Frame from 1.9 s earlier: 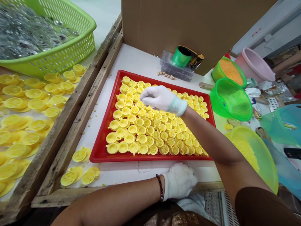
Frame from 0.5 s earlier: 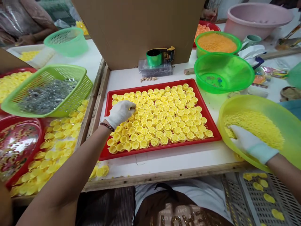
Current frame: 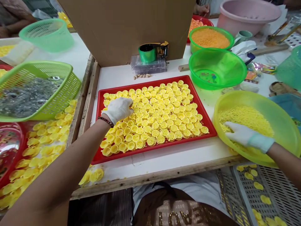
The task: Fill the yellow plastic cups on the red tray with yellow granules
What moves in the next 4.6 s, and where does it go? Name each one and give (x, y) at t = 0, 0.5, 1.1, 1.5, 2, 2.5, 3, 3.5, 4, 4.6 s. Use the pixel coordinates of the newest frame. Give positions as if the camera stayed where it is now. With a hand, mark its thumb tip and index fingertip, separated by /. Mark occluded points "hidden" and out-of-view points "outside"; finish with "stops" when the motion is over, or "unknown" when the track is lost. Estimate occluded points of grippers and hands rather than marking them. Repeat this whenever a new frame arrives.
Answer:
handful of yellow granules: (252, 124) (198, 124) (134, 125) (123, 118) (117, 122) (109, 118) (114, 116) hidden hidden (213, 109)
left hand: (131, 110)/(130, 108) (124, 113)/(126, 113) (119, 153)/(123, 149) (122, 176)/(124, 170) (124, 175)/(126, 168) (126, 174)/(127, 168) (127, 173)/(127, 168) (127, 172)/(127, 168) (128, 169)/(129, 167) (128, 170)/(129, 167)

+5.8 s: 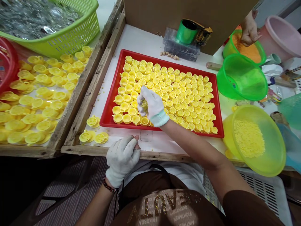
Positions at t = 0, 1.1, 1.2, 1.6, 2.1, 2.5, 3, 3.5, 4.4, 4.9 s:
handful of yellow granules: (145, 105) (133, 108) (133, 103) (131, 99) (120, 108) (127, 102) (120, 112) (108, 110) (213, 125) (254, 131)
right hand: (140, 84)/(142, 99) (125, 86)/(131, 102) (127, 80)/(132, 98) (124, 76)/(129, 93) (108, 86)/(118, 103) (117, 80)/(126, 98) (107, 91)/(119, 107) (90, 98)/(104, 111) unknown

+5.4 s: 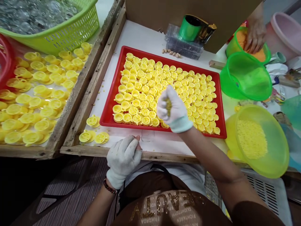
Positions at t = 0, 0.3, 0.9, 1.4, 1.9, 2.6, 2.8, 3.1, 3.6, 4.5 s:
handful of yellow granules: (168, 105) (147, 107) (137, 86) (137, 73) (128, 68) hidden hidden hidden (248, 136) (130, 52)
right hand: (169, 81)/(164, 100) (146, 82)/(142, 97) (137, 59)/(134, 78) (139, 44)/(136, 67) (123, 36)/(128, 60) (146, 15)/(152, 48) (229, 46)/(229, 69) (245, 141)/(251, 142) (246, 126)/(240, 130) (124, 16)/(128, 43)

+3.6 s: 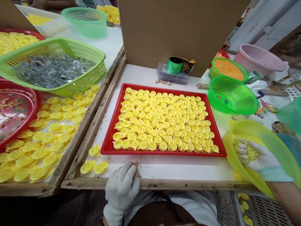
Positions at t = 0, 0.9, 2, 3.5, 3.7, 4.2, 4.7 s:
handful of yellow granules: (251, 153) (129, 91) (122, 97) hidden hidden (245, 152) (199, 121)
right hand: (246, 141)/(241, 146) (123, 70)/(127, 84) (117, 77)/(122, 92) (196, 90)/(202, 107) unknown

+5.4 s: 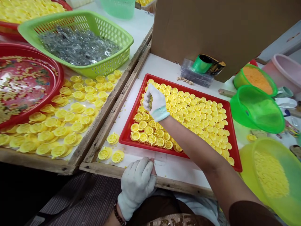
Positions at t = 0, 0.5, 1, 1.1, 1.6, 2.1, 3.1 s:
handful of yellow granules: (150, 100) (149, 96) (153, 104) (151, 107) (145, 111) (144, 111) hidden
right hand: (150, 79)/(150, 95) (150, 75)/(149, 91) (153, 81)/(152, 99) (151, 85)/(150, 103) (144, 88)/(144, 108) (143, 89)/(144, 109) (242, 169)/(247, 173)

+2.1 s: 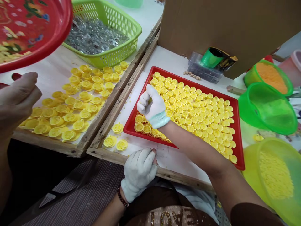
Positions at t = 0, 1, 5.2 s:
right hand: (149, 80)/(149, 101) (244, 168)/(249, 172) (271, 148)/(261, 147)

